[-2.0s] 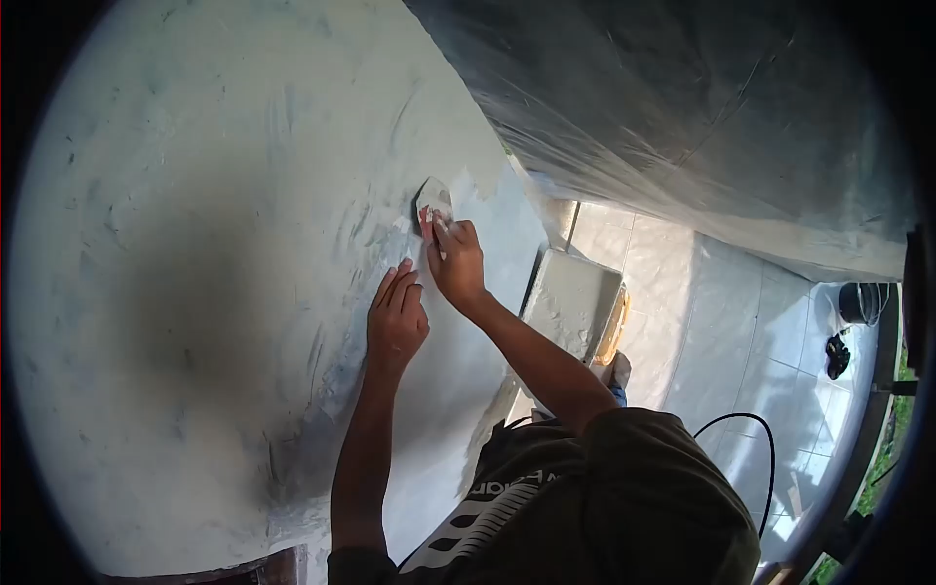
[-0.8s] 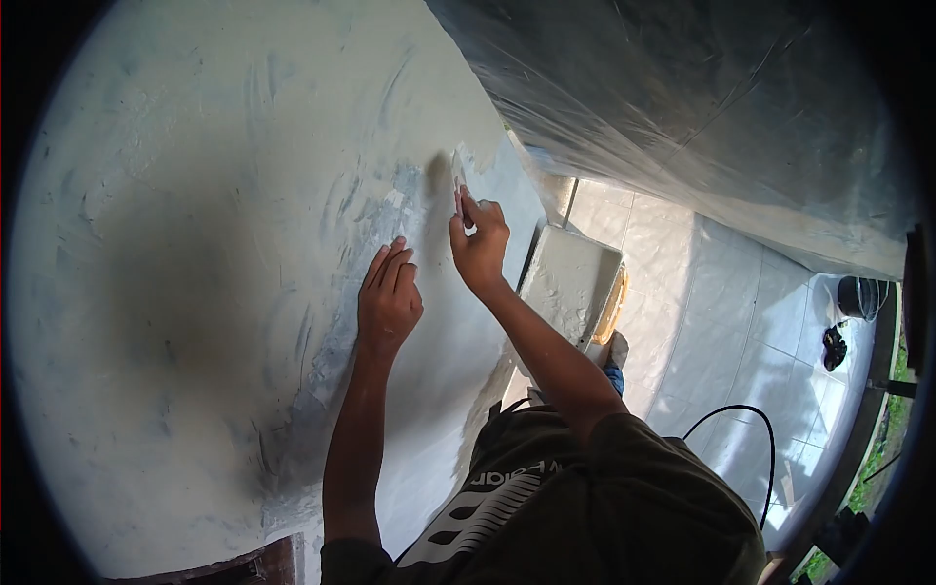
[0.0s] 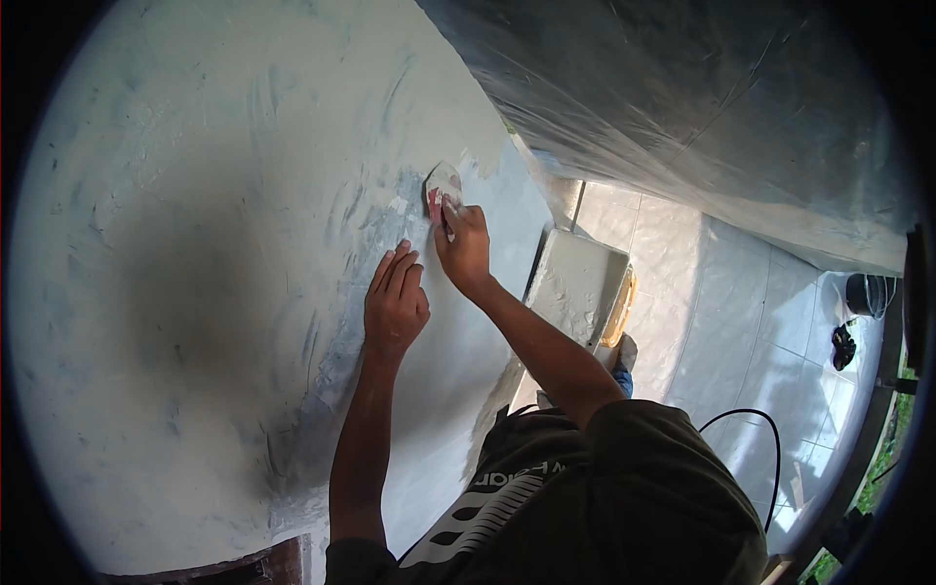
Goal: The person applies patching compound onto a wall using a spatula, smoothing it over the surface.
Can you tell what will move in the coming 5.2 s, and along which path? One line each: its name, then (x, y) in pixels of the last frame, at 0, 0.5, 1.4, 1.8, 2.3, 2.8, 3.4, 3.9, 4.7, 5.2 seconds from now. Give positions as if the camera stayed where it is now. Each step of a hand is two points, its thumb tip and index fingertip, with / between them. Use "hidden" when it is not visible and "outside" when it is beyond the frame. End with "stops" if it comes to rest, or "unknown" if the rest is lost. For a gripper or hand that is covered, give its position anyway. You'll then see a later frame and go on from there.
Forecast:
pink plaster-covered spatula: (442, 192) (451, 182) (494, 277) (562, 306) (621, 325) (605, 318) (582, 310) (571, 305) (544, 313) (565, 274)
left hand: (407, 278)/(416, 269) (404, 279)/(416, 271) (403, 281)/(413, 269) (414, 297)/(413, 273) (480, 356)/(476, 336) (499, 345)/(497, 327) (521, 330)/(520, 315) (528, 336)/(528, 323) (521, 347)/(519, 333) (519, 349)/(518, 334)
right hand: (439, 228)/(442, 203) (446, 216)/(448, 192) (498, 296)/(490, 285) (568, 325)/(557, 313) (626, 342)/(620, 329) (605, 328)/(610, 315) (587, 316)/(590, 313) (572, 312)/(578, 310) (546, 319)/(547, 317) (565, 283)/(566, 275)

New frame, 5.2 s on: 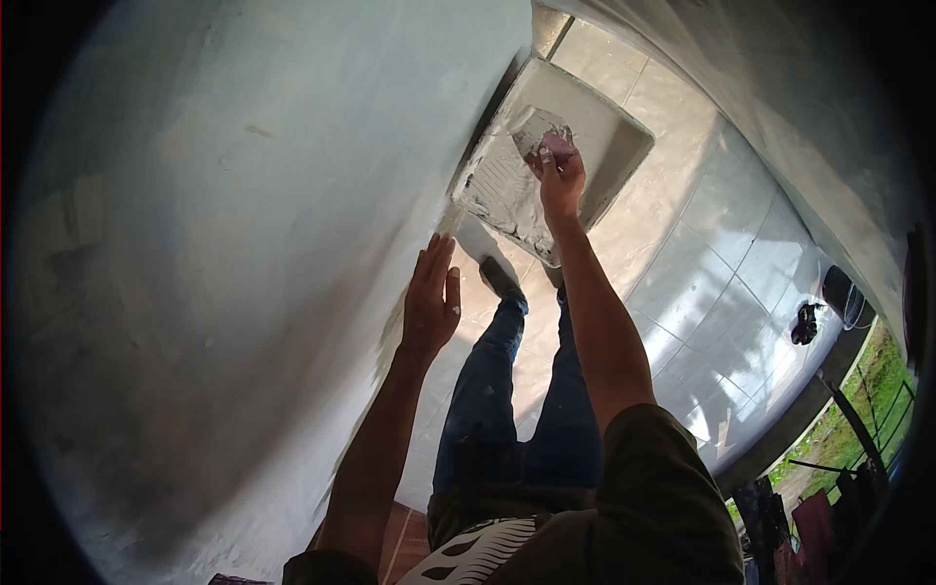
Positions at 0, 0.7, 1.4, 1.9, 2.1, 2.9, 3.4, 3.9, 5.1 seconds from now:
pink plaster-covered spatula: (546, 139) (625, 234) hidden (216, 50) hidden hidden hidden outside (251, 56)
left hand: (452, 271)/(451, 241) (351, 344)/(316, 262) (62, 299)/(42, 198) (66, 281)/(45, 172) (70, 271)/(51, 163) unknown
right hand: (543, 153)/(545, 140) (620, 254)/(619, 226) unknown

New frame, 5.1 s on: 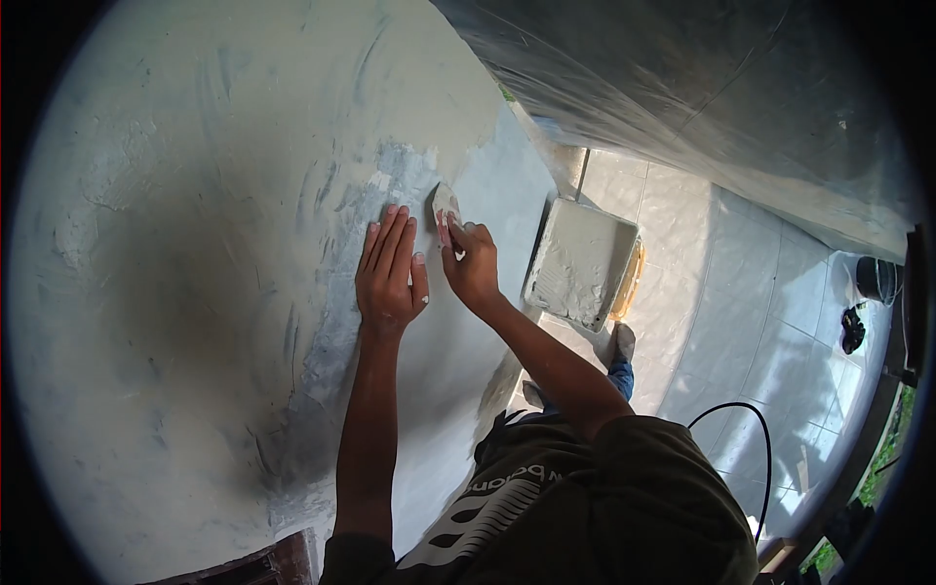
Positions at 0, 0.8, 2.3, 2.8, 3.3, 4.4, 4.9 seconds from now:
pink plaster-covered spatula: (446, 214) (446, 150) (461, 152) (458, 166) (452, 163) (478, 156) (505, 165)
right hand: (450, 244)/(447, 216) (452, 187)/(450, 157) (464, 187)/(462, 157) (462, 198)/(460, 167) (459, 196)/(455, 166) (476, 193)/(478, 168) (501, 194)/(505, 171)

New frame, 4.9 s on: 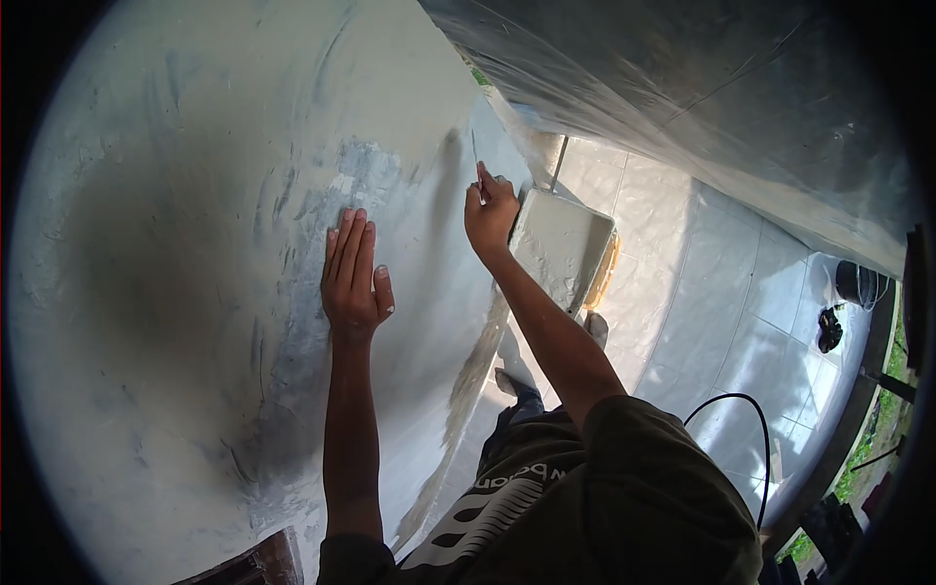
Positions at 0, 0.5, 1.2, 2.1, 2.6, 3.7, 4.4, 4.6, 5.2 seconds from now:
pink plaster-covered spatula: (477, 161) (443, 182) (451, 155) (446, 257) (503, 331) (581, 306) (556, 294) stops
left hand: (372, 261)/(369, 224) (373, 261)/(372, 225) (374, 260)/(371, 223) (374, 259)/(372, 224) (379, 335)/(371, 308) (469, 333)/(465, 314) (497, 317)/(496, 302) (500, 326)/(499, 312) (500, 330)/(500, 317)
right hand: (472, 191)/(476, 167) (448, 207)/(451, 183) (446, 195)/(448, 170) (454, 278)/(451, 259) (510, 342)/(500, 331) (582, 320)/(584, 316) (556, 300)/(562, 302) stops

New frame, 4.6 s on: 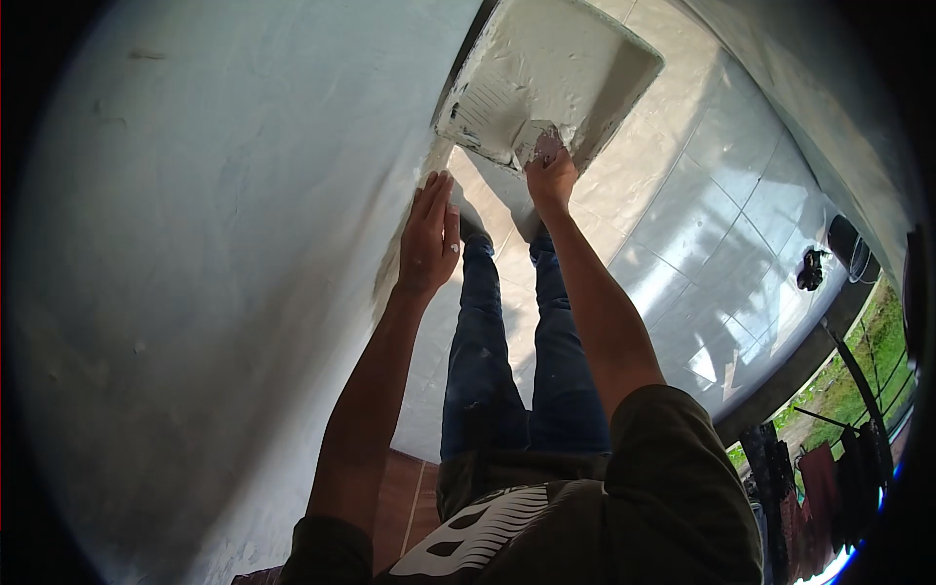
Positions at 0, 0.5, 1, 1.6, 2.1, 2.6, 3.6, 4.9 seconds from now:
pink plaster-covered spatula: (540, 143) (537, 145) (505, 119) (489, 114) (528, 81) (588, 140) hidden hidden
left hand: (452, 208)/(450, 180) (451, 212)/(449, 186) (449, 206)/(447, 182) (441, 218)/(437, 194) (433, 228)/(430, 198) (405, 296)/(385, 228) unknown
right hand: (541, 157)/(547, 159) (535, 157)/(539, 157) (505, 130)/(512, 131) (480, 121)/(483, 112) (525, 95)/(527, 84) (594, 179)/(597, 145) unknown

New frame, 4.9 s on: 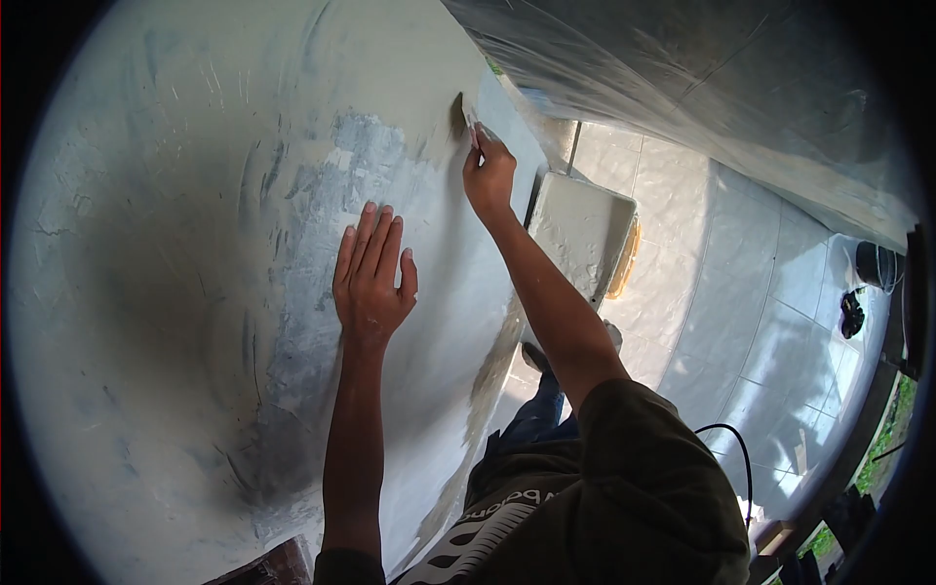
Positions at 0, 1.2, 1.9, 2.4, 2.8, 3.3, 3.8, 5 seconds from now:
pink plaster-covered spatula: (471, 123) (450, 135) (426, 206) (428, 208) (435, 164) (430, 163) (418, 174) (437, 205)
right hand: (478, 151)/(478, 128) (456, 171)/(454, 146) (439, 233)/(436, 206) (436, 240)/(435, 209) (437, 205)/(437, 179) (431, 208)/(432, 182) (422, 218)/(422, 187) (449, 233)/(446, 201)

